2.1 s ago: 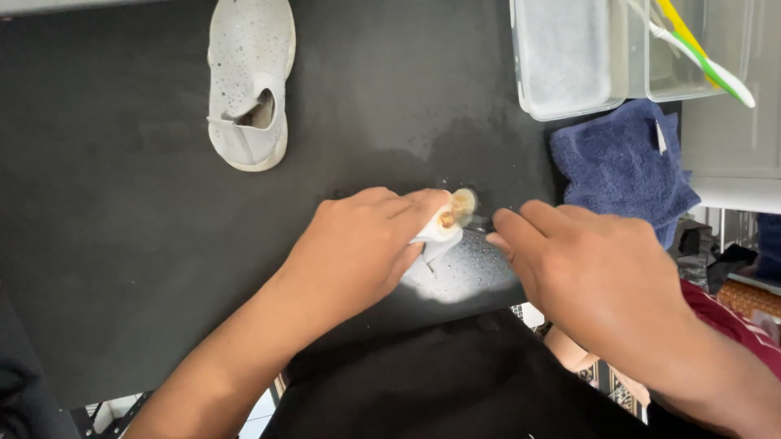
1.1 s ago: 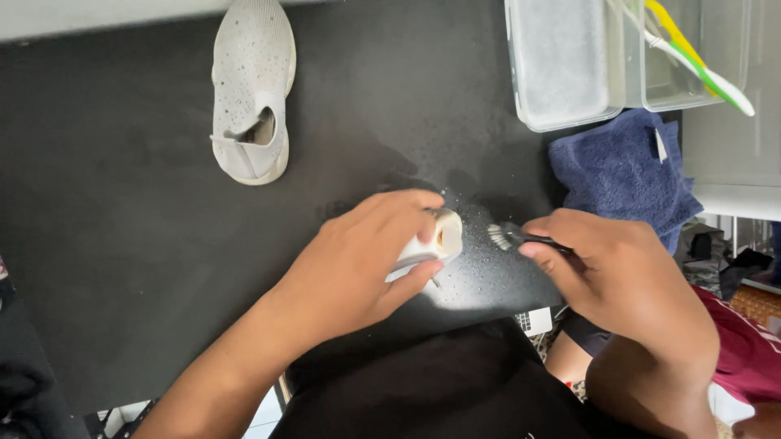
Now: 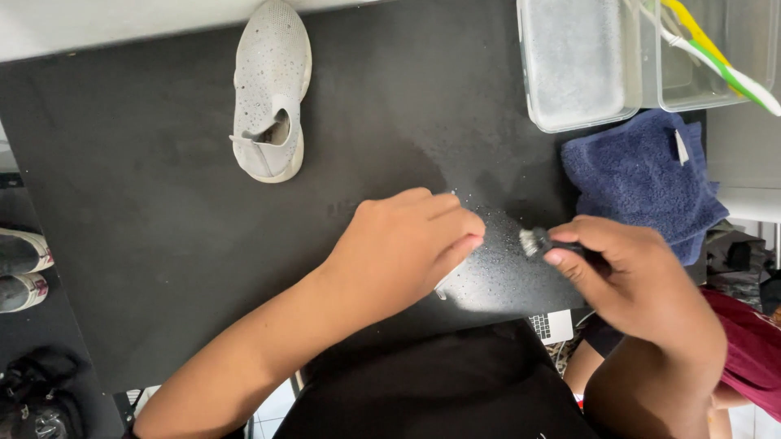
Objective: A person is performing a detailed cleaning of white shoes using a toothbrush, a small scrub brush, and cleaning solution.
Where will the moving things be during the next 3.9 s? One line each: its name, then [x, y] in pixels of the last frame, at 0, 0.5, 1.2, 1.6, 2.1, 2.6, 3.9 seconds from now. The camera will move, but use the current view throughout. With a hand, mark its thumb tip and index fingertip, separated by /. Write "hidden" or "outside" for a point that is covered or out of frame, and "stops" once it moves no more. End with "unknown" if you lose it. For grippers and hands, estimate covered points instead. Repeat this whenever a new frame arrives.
white shoe with stained heel: [444, 262] [456, 248] [444, 245] stops
black scrub brush: [559, 245] [480, 271] [495, 242] [474, 253] [482, 247] stops
left hand: [470, 235]/[462, 243] [464, 225]/[463, 232] [422, 262]/[445, 216] [421, 260]/[445, 229] [421, 257]/[447, 224] [422, 255]/[444, 219] [422, 252]/[439, 224]
right hand: [549, 263]/[549, 249] [484, 279]/[468, 257] [495, 254]/[490, 230] [479, 264]/[490, 242] [486, 260]/[495, 240] [481, 263]/[490, 239] [492, 261]/[490, 247]

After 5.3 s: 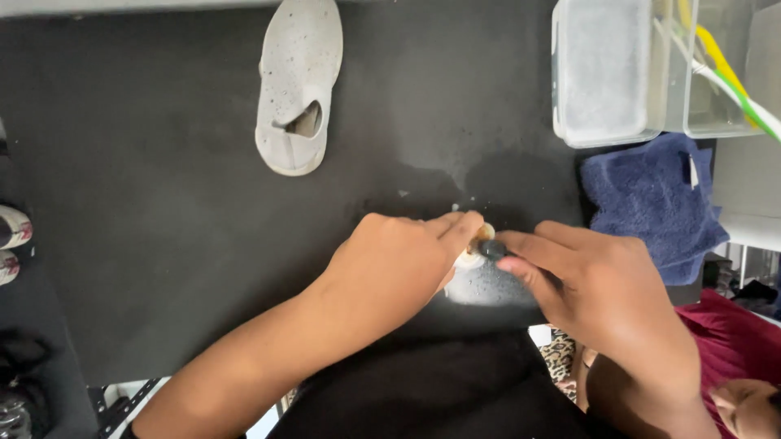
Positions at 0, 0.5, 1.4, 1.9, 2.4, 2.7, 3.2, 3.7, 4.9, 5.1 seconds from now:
white shoe with stained heel: [467, 255] [466, 256] [468, 257] [466, 254] [467, 251] [466, 250] [411, 210] [391, 213] [453, 243] [456, 244]
black scrub brush: [498, 250] [490, 253] [497, 254] [531, 251] outside [745, 49] [752, 78] stops
blue towel: [653, 201] [653, 201] [653, 201] [653, 201] [653, 201] [653, 201] [602, 233] [461, 152] [628, 242] [540, 263]
small white oval sole piece: [486, 232] [486, 232] [487, 234] [485, 233] [485, 233] [485, 232] [428, 178] [406, 168] [472, 224] [474, 224]
left hand: [436, 258]/[452, 233] [424, 259]/[465, 218] [419, 257]/[467, 218] [439, 263]/[466, 215] [437, 267]/[465, 220] [438, 267]/[468, 220] [380, 213]/[416, 166] [359, 194]/[390, 156] [425, 265]/[454, 211] [426, 259]/[452, 219]
right hand: [508, 264]/[503, 247] [503, 265]/[509, 244] [509, 265]/[532, 264] [546, 272]/[541, 231] outside [764, 62]/[776, 39] [566, 261]/[568, 217] [385, 202]/[406, 125] [611, 252]/[621, 228] [551, 271]/[551, 237]

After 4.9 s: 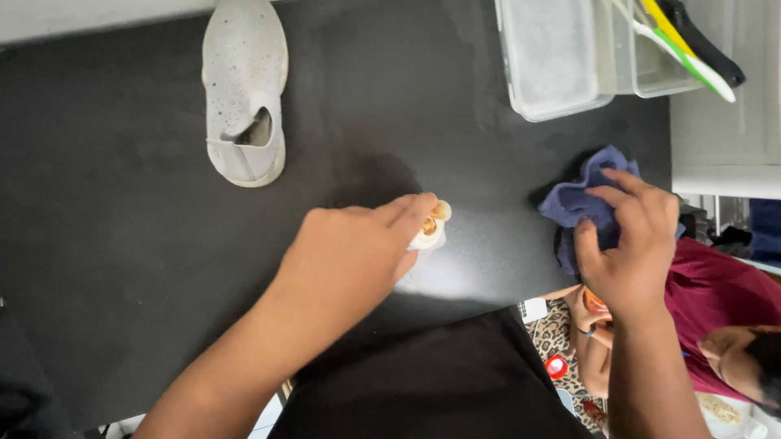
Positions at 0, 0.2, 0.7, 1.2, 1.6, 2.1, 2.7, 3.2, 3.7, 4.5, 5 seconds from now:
white shoe with stained heel: [426, 233] [429, 233] [429, 234] [425, 237] [427, 234] [426, 229] [425, 230] [418, 225] [411, 224] [416, 221] [419, 225]
blue towel: [594, 207] [511, 239] [505, 222] [490, 221] [481, 235] [505, 212] [482, 243] [488, 223] [503, 211] [655, 232] [554, 180]
left hand: [402, 258]/[421, 201] [402, 252]/[420, 209] [403, 249]/[423, 199] [380, 240]/[414, 214] [394, 232]/[412, 212] [402, 253]/[416, 188] [403, 248]/[393, 220] [416, 255]/[413, 175] [418, 224]/[442, 195] [416, 206]/[425, 192] [424, 210]/[429, 191]
right hand: [580, 219]/[586, 195] [524, 247]/[518, 213] [513, 234]/[496, 210] [485, 238]/[455, 234] [485, 255]/[459, 243] [515, 213]/[493, 191] [487, 256]/[453, 246] [496, 219]/[474, 189] [516, 204]/[499, 171] [696, 222]/[685, 210] [491, 244]/[489, 203]

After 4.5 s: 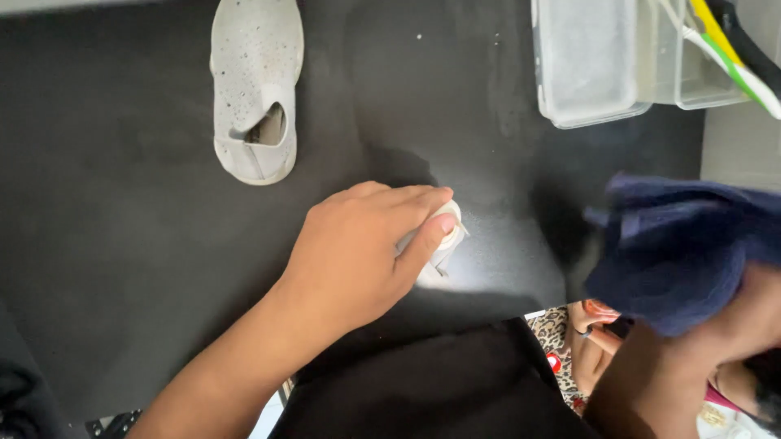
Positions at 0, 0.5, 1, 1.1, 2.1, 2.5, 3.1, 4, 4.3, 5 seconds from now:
blue towel: [677, 250] [594, 202] stops
small white oval sole piece: [454, 221] [458, 225] [468, 208] [470, 205] [472, 204] [474, 202] [479, 198] [518, 158] [498, 158] [427, 98]
left hand: [442, 220]/[449, 202] [450, 224]/[453, 201] [432, 242]/[448, 202] [432, 243]/[447, 202] [430, 244]/[445, 203] [429, 244]/[445, 202] [429, 248]/[443, 207] stops
right hand: [722, 243]/[711, 229] [517, 263]/[518, 219] [463, 209]/[457, 208] [465, 209]/[460, 206] [472, 202]/[463, 204] [473, 199]/[466, 201] [489, 187]/[480, 194] [525, 161]/[530, 136] [516, 156]/[514, 149] [512, 239]/[542, 191]

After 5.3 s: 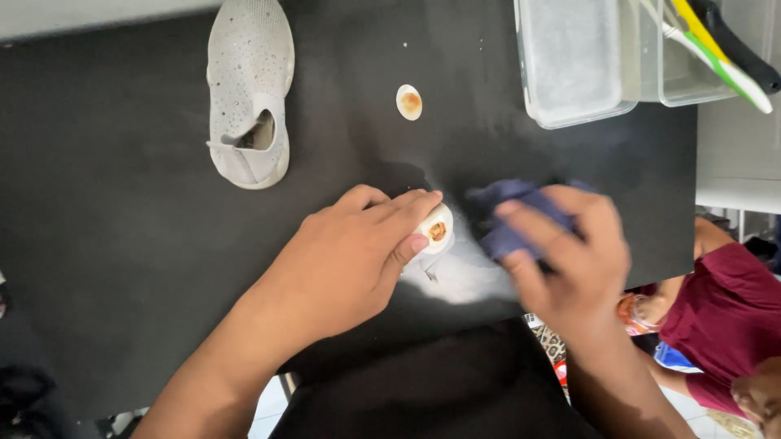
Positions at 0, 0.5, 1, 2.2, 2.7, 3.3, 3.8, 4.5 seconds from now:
blue towel: [527, 219] [529, 218] [504, 232] [505, 235] [499, 225] [495, 228] [562, 184] [605, 174]
right hand: [509, 242]/[505, 208] [478, 250]/[461, 231] [456, 270]/[444, 232] [479, 274]/[482, 242] [441, 261]/[445, 248] [472, 274]/[463, 247] [536, 223]/[549, 175] [538, 207]/[568, 158]

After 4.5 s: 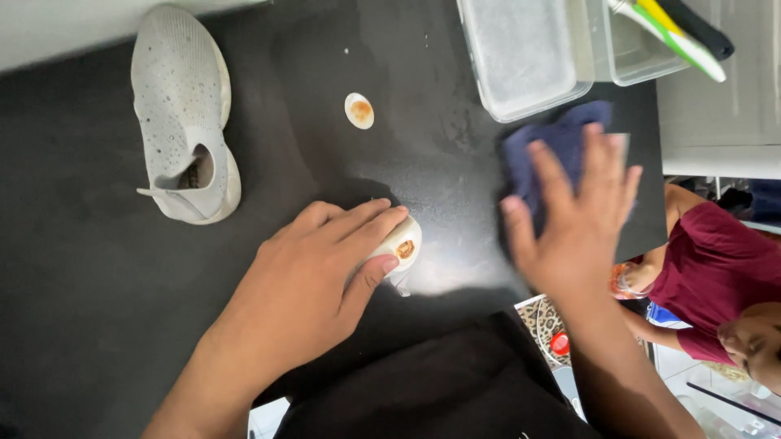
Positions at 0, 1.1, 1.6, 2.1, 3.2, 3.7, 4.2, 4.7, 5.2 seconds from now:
white shoe with stained heel: [398, 249] [412, 229] [412, 230] [412, 230] [412, 230] [412, 231] [413, 229] stops
blue towel: [561, 171] [577, 192] stops
yellow wire brush: [658, 15] outside outside outside outside [553, 72] [567, 79] [551, 139] [498, 199]
left hand: [385, 259]/[402, 214] [404, 239]/[408, 200] [404, 240]/[407, 201] [405, 242]/[407, 202] [405, 241]/[407, 199] [405, 243]/[407, 201] [407, 241]/[406, 201] [407, 240]/[407, 200] [400, 238]/[398, 191]
right hand: [506, 201]/[531, 147] outside/[653, 0] outside outside [739, 11]/[736, 2] [582, 87]/[580, 85] [589, 100]/[592, 91] [564, 155]/[580, 153] [524, 211]/[510, 191]

